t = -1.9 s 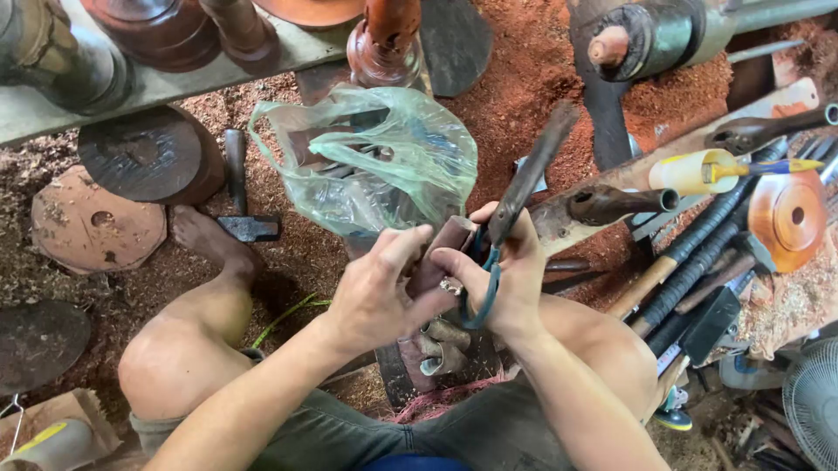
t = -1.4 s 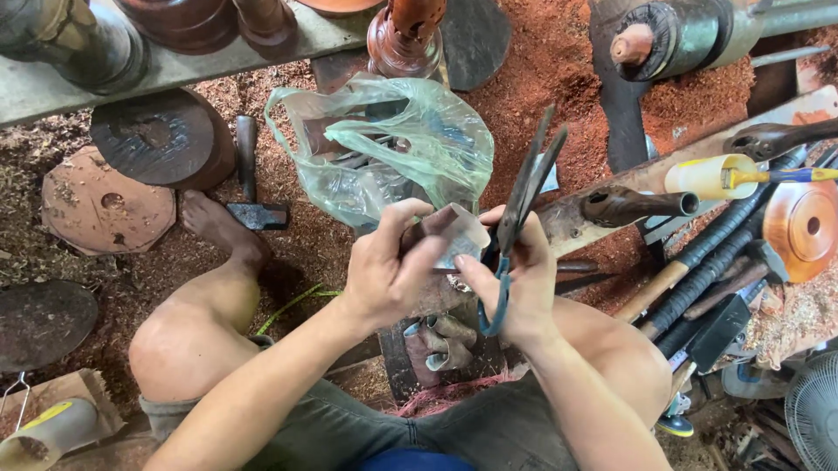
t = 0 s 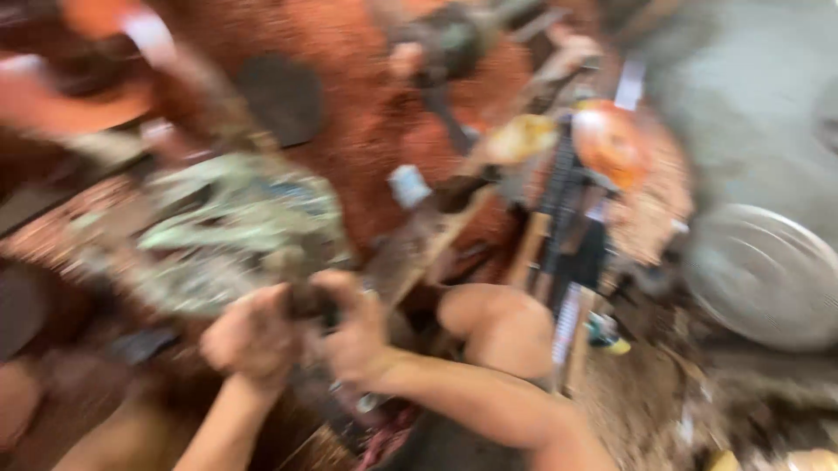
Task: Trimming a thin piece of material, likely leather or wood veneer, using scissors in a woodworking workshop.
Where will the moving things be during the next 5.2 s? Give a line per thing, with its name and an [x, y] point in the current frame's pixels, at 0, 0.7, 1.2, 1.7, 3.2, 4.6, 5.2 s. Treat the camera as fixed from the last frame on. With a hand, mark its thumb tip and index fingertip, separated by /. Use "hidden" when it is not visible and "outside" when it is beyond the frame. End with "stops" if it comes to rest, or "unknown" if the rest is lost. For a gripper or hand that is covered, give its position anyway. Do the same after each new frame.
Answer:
large scissors with teal handles: [327, 314] [365, 248] [389, 226] [392, 236] [332, 338] [329, 382] [329, 380]
curled maroon sandpaper piece: [299, 301] [314, 294] [335, 308] [331, 303] [271, 304] [267, 356] [274, 361]
left hand: [276, 285]/[271, 290] [313, 301]/[309, 305] [332, 305]/[325, 316] [335, 309]/[338, 304] [266, 314]/[265, 309] [264, 363]/[258, 359] [273, 367]/[254, 369]
right hand: [304, 323]/[316, 284] [325, 305]/[341, 260] [346, 283]/[361, 238] [346, 283]/[361, 244] [316, 390]/[327, 327] [330, 424]/[336, 369] [335, 421]/[344, 374]

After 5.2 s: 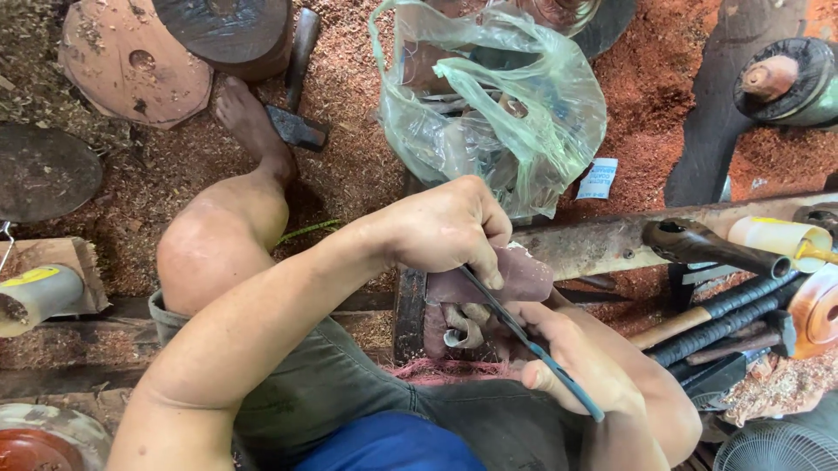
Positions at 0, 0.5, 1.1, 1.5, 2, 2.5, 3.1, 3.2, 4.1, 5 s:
large scissors with teal handles: [513, 327] [534, 329] [620, 269] [608, 260] [616, 265] [627, 306] [567, 342] [568, 343] [739, 285] [723, 249]
curled maroon sandpaper piece: [498, 277] [476, 229] [515, 256] [501, 283] [502, 289] [495, 290] [499, 287] [500, 290] [517, 315] [460, 313]
left hand: [493, 281]/[472, 268] [480, 235]/[482, 219] [535, 273]/[526, 270] [533, 284]/[523, 282] [537, 303]/[540, 293] [533, 307]/[546, 311] [535, 293]/[543, 292] [535, 294]/[545, 288] [547, 339]/[550, 337] [448, 66]/[458, 37]
right hand: [534, 384]/[504, 322] [525, 393]/[516, 322] [541, 289]/[585, 255] [548, 311]/[572, 265] [556, 323]/[575, 269] [585, 391]/[581, 264] [547, 426]/[532, 261] [523, 421]/[546, 262] [757, 370]/[678, 248] [708, 279]/[686, 225]

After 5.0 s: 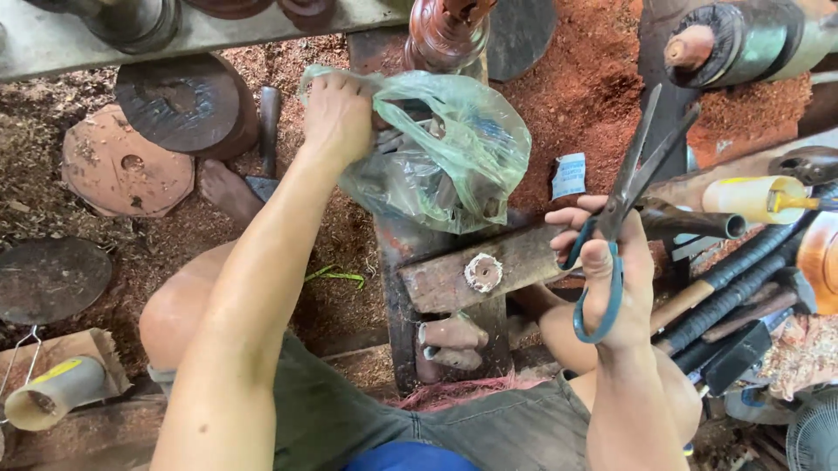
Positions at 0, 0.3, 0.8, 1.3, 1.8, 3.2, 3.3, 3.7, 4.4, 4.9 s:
large scissors with teal handles: [611, 217] [627, 223] [568, 245] [575, 241] [530, 259] [472, 317] [457, 327] [450, 331] [453, 332] [644, 228]
curled reddish-brown sandpaper piece: hidden [314, 93] [449, 240] [481, 257] [448, 242] [394, 235] [402, 256] [410, 277] [405, 274] [491, 327]
left hand: [366, 112]/[368, 86] [326, 117]/[318, 111] [467, 275]/[439, 236] [468, 259]/[453, 247] [445, 245]/[459, 243] [381, 218]/[376, 211] [397, 235]/[401, 233] [410, 270]/[401, 271] [402, 274]/[392, 272] [472, 339]/[466, 333]
right hand: [594, 249]/[585, 202] [609, 252]/[597, 211] [489, 259]/[540, 225] [502, 265]/[542, 234] [501, 307]/[503, 234] [485, 369]/[453, 292] [472, 375]/[436, 301] [448, 384]/[436, 313] [436, 390]/[435, 320] [652, 260]/[619, 207]

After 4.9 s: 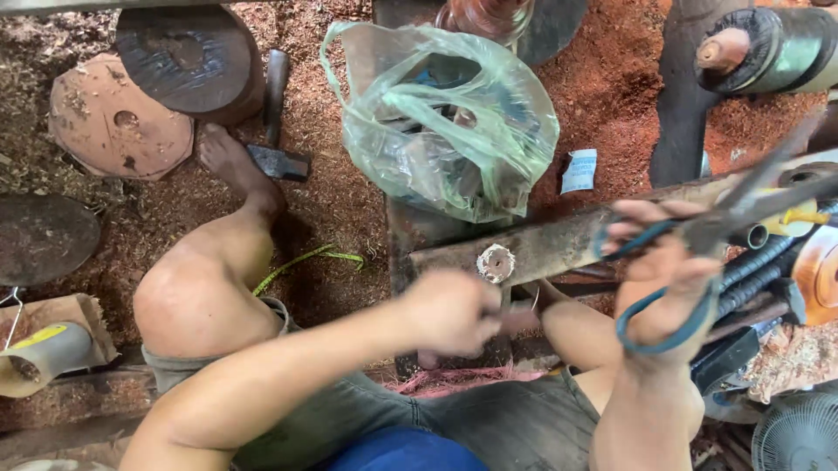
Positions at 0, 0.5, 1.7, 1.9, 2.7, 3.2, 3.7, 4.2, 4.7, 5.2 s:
large scissors with teal handles: [700, 235] [704, 239] [654, 231] [644, 231] [500, 268] [583, 179] [687, 244] [619, 228] [631, 238] [732, 239]
green plastic bag of sandpaper scraps: [448, 124] [448, 124] [456, 132] [459, 136] [460, 148] [469, 137] stops
curled reddish-brown sandpaper piece: [511, 319] [484, 352] stops
wide worn maroon sandpaper piece: hidden hidden hidden hidden hidden hidden [508, 256] [523, 273] [511, 245] [566, 278]
left hand: [490, 330]/[483, 323] [405, 125]/[392, 117] [403, 74]/[408, 58] [440, 75]/[433, 57] [483, 305]/[480, 290] [461, 149]/[432, 134] [508, 245]/[522, 233] [532, 268]/[535, 238] [491, 222]/[492, 215] [503, 299]/[534, 242]
right hand: [711, 270]/[670, 211] [699, 265]/[674, 222] [642, 250]/[623, 217] [626, 251]/[614, 216] [467, 273]/[469, 228] [558, 180]/[560, 170] [627, 229]/[688, 219] [550, 274]/[583, 221] [555, 279]/[596, 234] [627, 277]/[668, 230]

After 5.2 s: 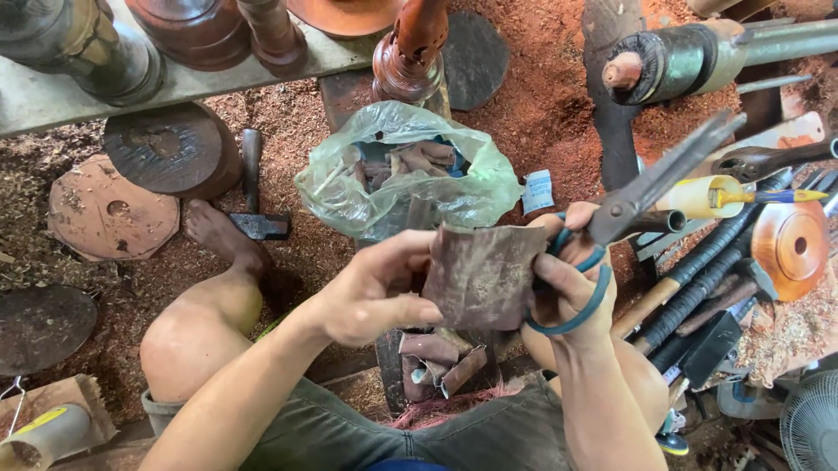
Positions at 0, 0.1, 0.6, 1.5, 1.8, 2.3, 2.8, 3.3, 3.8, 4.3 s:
large scissors with teal handles: [609, 220] [556, 223] [493, 240] [539, 253] [565, 241] [538, 257] [467, 306] [471, 307] [473, 324] [467, 315]
wide worn maroon sandpaper piece: [484, 276] [481, 282] [468, 289] [471, 270] [486, 275] [423, 248] [428, 255] [423, 253] [429, 256] [427, 259]
left hand: [433, 303]/[449, 250] [442, 307]/[457, 262] [455, 283]/[449, 267] [462, 268]/[455, 263] [475, 279]/[463, 279] [435, 262]/[435, 251] [432, 272]/[426, 267] stops
right hand: [537, 267]/[562, 222] [510, 268]/[521, 227] [481, 284]/[477, 244] [482, 273]/[524, 237] [498, 262]/[543, 237] [508, 286]/[516, 232] [447, 341]/[438, 266] [443, 344]/[452, 269] [460, 395]/[462, 261] [452, 371]/[453, 283]

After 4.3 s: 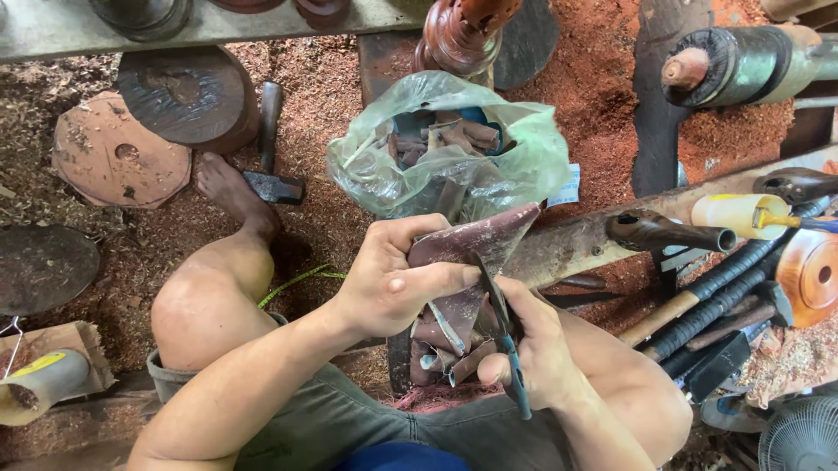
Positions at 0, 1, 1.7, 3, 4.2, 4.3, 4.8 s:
large scissors with teal handles: [501, 321] [477, 350] [460, 356] [582, 295] [693, 260] [679, 256] [648, 251]
wide worn maroon sandpaper piece: [471, 258] [426, 299] [418, 307] [423, 236] [480, 328] stops
left hand: [471, 275]/[468, 266] [431, 298]/[436, 294] [419, 318]/[433, 307] [422, 251]/[424, 250] [441, 208]/[446, 209] [432, 145]/[434, 137] [475, 194]/[469, 181]
right hand: [483, 380]/[485, 282] [498, 410]/[457, 331] [491, 405]/[444, 344] [565, 373]/[517, 318] [647, 261]/[656, 246] [632, 257]/[643, 240] [599, 257]/[615, 242]

